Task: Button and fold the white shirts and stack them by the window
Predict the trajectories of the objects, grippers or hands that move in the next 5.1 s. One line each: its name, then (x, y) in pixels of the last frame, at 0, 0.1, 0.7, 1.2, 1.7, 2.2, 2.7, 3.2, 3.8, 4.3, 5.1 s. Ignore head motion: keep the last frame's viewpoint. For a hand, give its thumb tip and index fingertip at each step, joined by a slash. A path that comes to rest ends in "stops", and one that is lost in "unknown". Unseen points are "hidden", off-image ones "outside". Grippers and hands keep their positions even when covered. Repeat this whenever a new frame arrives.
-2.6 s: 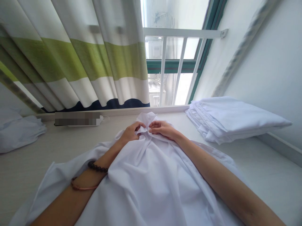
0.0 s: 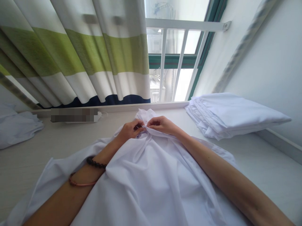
left hand: (145, 129)/(144, 127) (146, 129)/(143, 127) (148, 134)/(146, 131) (147, 130)/(144, 129) (145, 127)/(148, 127) (144, 124)/(142, 132) (145, 127)/(144, 132) (146, 130)/(144, 133) (143, 121)/(143, 121) (136, 123)/(133, 127) (135, 124)/(129, 125)
right hand: (149, 128)/(148, 128) (149, 128)/(148, 129) (149, 131)/(148, 133) (148, 129)/(150, 134) (150, 123)/(149, 128) (147, 128)/(147, 132) (146, 129)/(148, 133) (147, 129)/(149, 132) (156, 134)/(161, 131) (161, 125)/(165, 129) (163, 124)/(166, 121)

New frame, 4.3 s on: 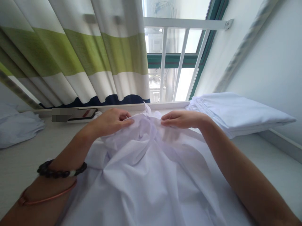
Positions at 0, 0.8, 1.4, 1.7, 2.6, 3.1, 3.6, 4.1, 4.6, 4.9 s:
left hand: (135, 123)/(132, 127) (135, 124)/(129, 125) (145, 135)/(146, 133) (141, 129)/(147, 131) (149, 133)/(145, 131) (150, 136)/(148, 133) stops
right hand: (161, 125)/(165, 130) (163, 124)/(166, 121) (152, 124)/(152, 126) (151, 128)/(154, 129) (149, 132)/(157, 131) (151, 132)/(153, 133) (150, 134)/(151, 133) (149, 133)/(151, 131) stops

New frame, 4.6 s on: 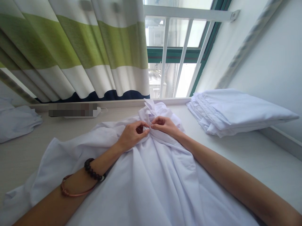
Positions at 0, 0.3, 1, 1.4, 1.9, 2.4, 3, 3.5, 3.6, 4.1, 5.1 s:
left hand: (150, 130)/(149, 128) (150, 131)/(148, 129) (150, 132)/(147, 127) (150, 131)/(150, 128) (150, 130)/(148, 129) (151, 132)/(148, 130) (151, 133)/(150, 133) stops
right hand: (150, 127)/(153, 125) (150, 129)/(152, 126) (150, 129)/(151, 126) (151, 128)/(151, 126) (150, 129)/(151, 126) (152, 128)/(151, 126) (157, 133)/(151, 128) (155, 136)/(154, 134) (155, 136)/(155, 134) (155, 133)/(155, 132) (155, 134)/(153, 131)

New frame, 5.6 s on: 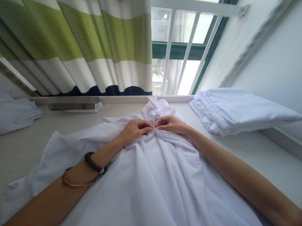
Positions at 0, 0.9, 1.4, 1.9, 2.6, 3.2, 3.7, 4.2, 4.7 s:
white button-up shirt: (149, 168) (149, 167) (148, 167) (150, 168) (145, 162) (146, 164) (145, 165) (150, 148) (150, 150)
left hand: (153, 130)/(153, 130) (152, 125)/(151, 129) (151, 125)/(149, 132) (152, 131)/(151, 134) (146, 111)/(145, 115) (138, 128)/(135, 127) (129, 140)/(125, 142) (146, 118)/(145, 114) (145, 122)/(143, 119)
right hand: (156, 130)/(155, 128) (153, 126)/(153, 125) (152, 127)/(153, 126) (155, 130)/(154, 129) (164, 139)/(164, 133) (166, 143)/(163, 140) (145, 146)/(150, 139) (159, 116)/(159, 116) (157, 125)/(161, 126)

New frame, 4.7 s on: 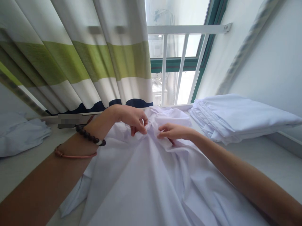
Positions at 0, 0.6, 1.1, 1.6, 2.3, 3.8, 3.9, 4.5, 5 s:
white button-up shirt: (152, 165) (154, 167) (156, 169) stops
left hand: (146, 136)/(144, 133) (145, 144)/(144, 145) (154, 140)/(153, 148) (160, 159)/(152, 157) (158, 158)/(155, 156) (158, 149)/(153, 146) (158, 151)/(153, 146) (156, 145)/(154, 145) (156, 144)/(155, 143)
right hand: (158, 138)/(162, 139) (159, 137)/(165, 140) (162, 136)/(166, 137) (161, 147)/(168, 148) (161, 146)/(167, 144) (156, 145)/(162, 144) (155, 144)/(161, 144) (158, 142)/(160, 145) (160, 140)/(159, 143)

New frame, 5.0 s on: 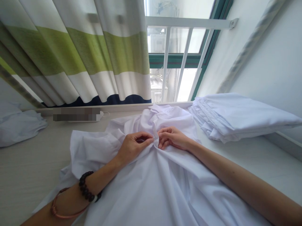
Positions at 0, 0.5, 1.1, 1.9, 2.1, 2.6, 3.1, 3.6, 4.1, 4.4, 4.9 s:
left hand: (154, 140)/(153, 139) (154, 142)/(154, 143) (152, 141)/(152, 143) (153, 141)/(151, 145) (153, 139)/(150, 143) (151, 142)/(151, 148) (152, 143)/(151, 148) (152, 145)/(151, 150) (152, 144)/(147, 153) (152, 144)/(146, 154) (153, 143)/(148, 151)
right hand: (158, 135)/(156, 138) (156, 142)/(157, 144) (155, 143)/(156, 145) (154, 142)/(158, 146) (153, 141)/(156, 145) (154, 144)/(154, 146) (154, 143)/(159, 147) (155, 146)/(159, 150) (154, 148)/(159, 151) (155, 148)/(158, 152) (155, 145)/(159, 149)

